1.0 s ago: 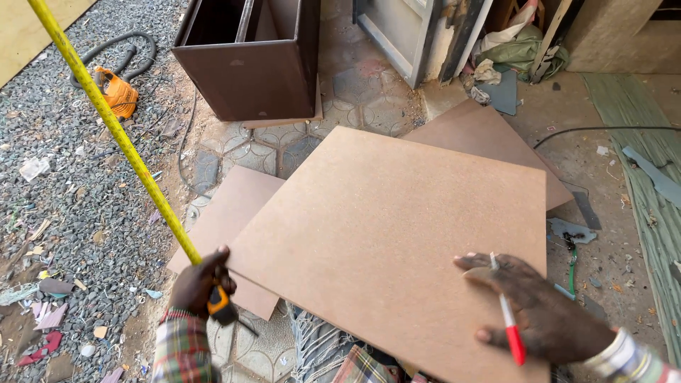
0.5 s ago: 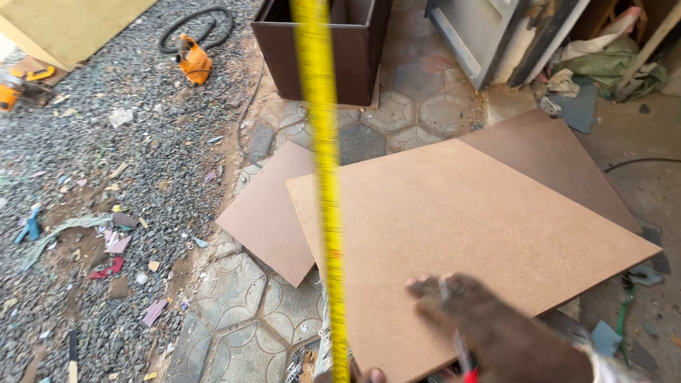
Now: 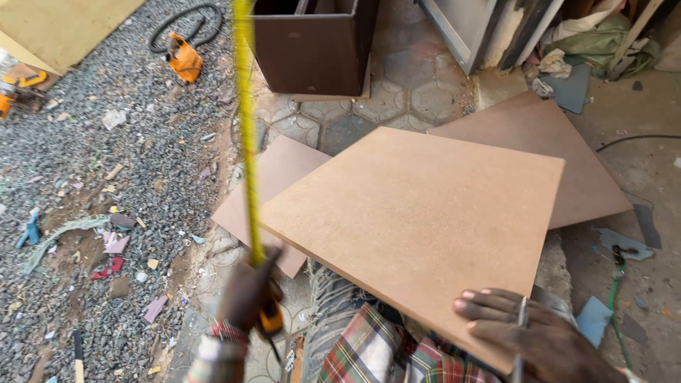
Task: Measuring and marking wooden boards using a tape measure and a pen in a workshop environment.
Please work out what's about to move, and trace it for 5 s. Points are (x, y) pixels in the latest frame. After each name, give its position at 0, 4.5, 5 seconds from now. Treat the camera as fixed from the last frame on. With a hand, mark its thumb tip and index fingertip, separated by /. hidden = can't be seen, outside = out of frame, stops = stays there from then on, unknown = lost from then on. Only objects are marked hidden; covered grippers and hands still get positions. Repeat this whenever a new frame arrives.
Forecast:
clear pen with red cap: (520, 340) (645, 369) (643, 366)
square brown fibreboard panel: (420, 234) (404, 238) (403, 242)
right hand: (506, 380)/(466, 326) (570, 363)/(565, 364) (571, 366)/(564, 366)

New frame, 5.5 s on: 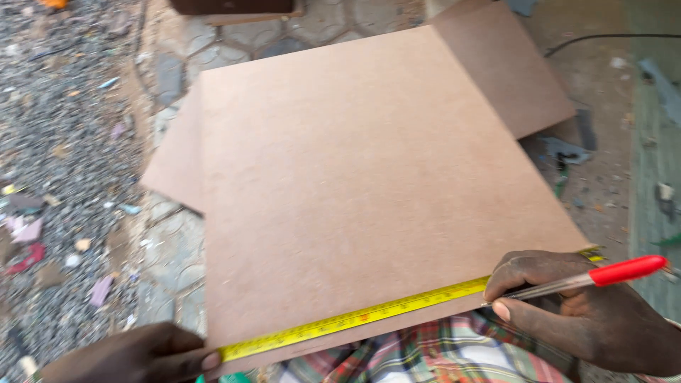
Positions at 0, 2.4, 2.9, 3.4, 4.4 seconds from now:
yellow and black tape measure: (356, 318) (391, 289) (393, 295) (390, 306) outside
clear pen with red cap: (580, 281) (592, 201) (605, 219) (615, 240) (517, 245)
square brown fibreboard panel: (367, 191) (339, 190) (343, 195) (350, 193) (341, 191)
right hand: (496, 304)/(483, 305) (548, 204)/(541, 191) (567, 219)/(537, 193) (568, 228)/(549, 201) (450, 241)/(424, 244)

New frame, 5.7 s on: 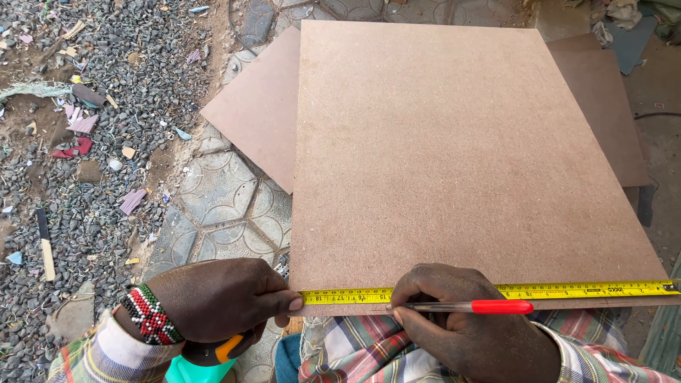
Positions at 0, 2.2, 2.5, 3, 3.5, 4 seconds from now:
yellow and black tape measure: (218, 349) hidden (286, 219) (295, 237) (279, 194) (336, 125)
clear pen with red cap: (463, 307) (660, 186) (604, 183) (518, 151) (408, 109) (392, 76)
square brown fibreboard panel: (452, 165) (639, 118) (598, 128) (520, 106) stops
square brown fibreboard panel: (259, 112) (259, 112) (259, 112) (259, 112) (281, 54) outside
right hand: (398, 311)/(397, 311) (618, 167)/(628, 165) (585, 178)/(570, 189) (524, 134)/(510, 148) (385, 107)/(371, 121) (353, 65)/(353, 64)

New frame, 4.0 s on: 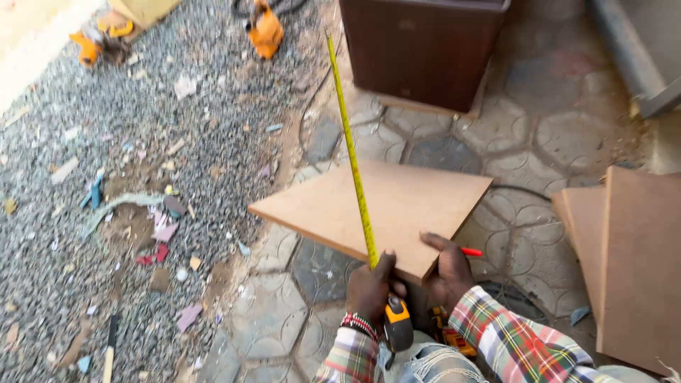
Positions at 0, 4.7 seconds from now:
clear pen with red cap: (468, 252) outside
square brown fibreboard panel: (378, 210) outside
right hand: (419, 235)/(419, 231) outside

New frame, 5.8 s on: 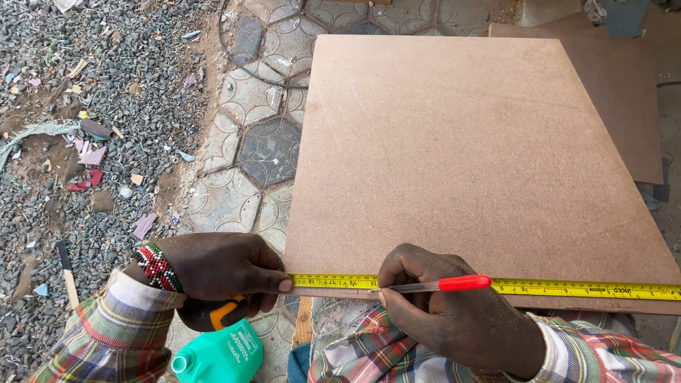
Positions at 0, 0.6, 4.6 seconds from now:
yellow and black tape measure: (215, 312) (215, 312) (252, 101)
clear pen with red cap: (434, 286) (431, 288) outside
left hand: (295, 288)/(263, 310) (296, 288)/(265, 310) (229, 227)/(235, 211)
right hand: (383, 297)/(389, 297) (376, 295)/(381, 295) (636, 284)/(616, 281)

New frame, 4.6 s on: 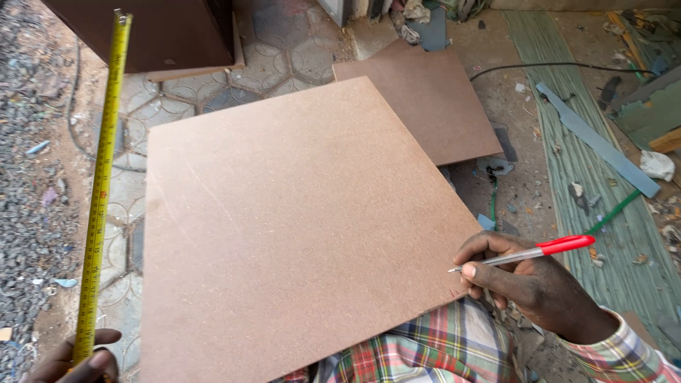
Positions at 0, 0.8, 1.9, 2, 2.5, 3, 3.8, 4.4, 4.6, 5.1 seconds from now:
yellow and black tape measure: (98, 213) (124, 299) (412, 164) (412, 164) (412, 141) stops
clear pen with red cap: (524, 254) (453, 258) (425, 162) (424, 163) (421, 153) (449, 201) hidden hidden hidden (403, 183)
square brown fibreboard panel: (298, 223) (298, 223) hidden hidden hidden (266, 183) (255, 169) (239, 161) (223, 135) (243, 168)
left hand: (111, 357)/(117, 334) (124, 243)/(127, 239) unknown
right hand: (467, 268)/(458, 269) (399, 233)/(381, 238) (416, 164)/(422, 172) (414, 164)/(418, 171) (417, 152)/(428, 150) (434, 211)/(428, 228) (367, 79)/(345, 118) (289, 97)/(293, 102) (282, 95)/(285, 99) (306, 181)/(309, 183)

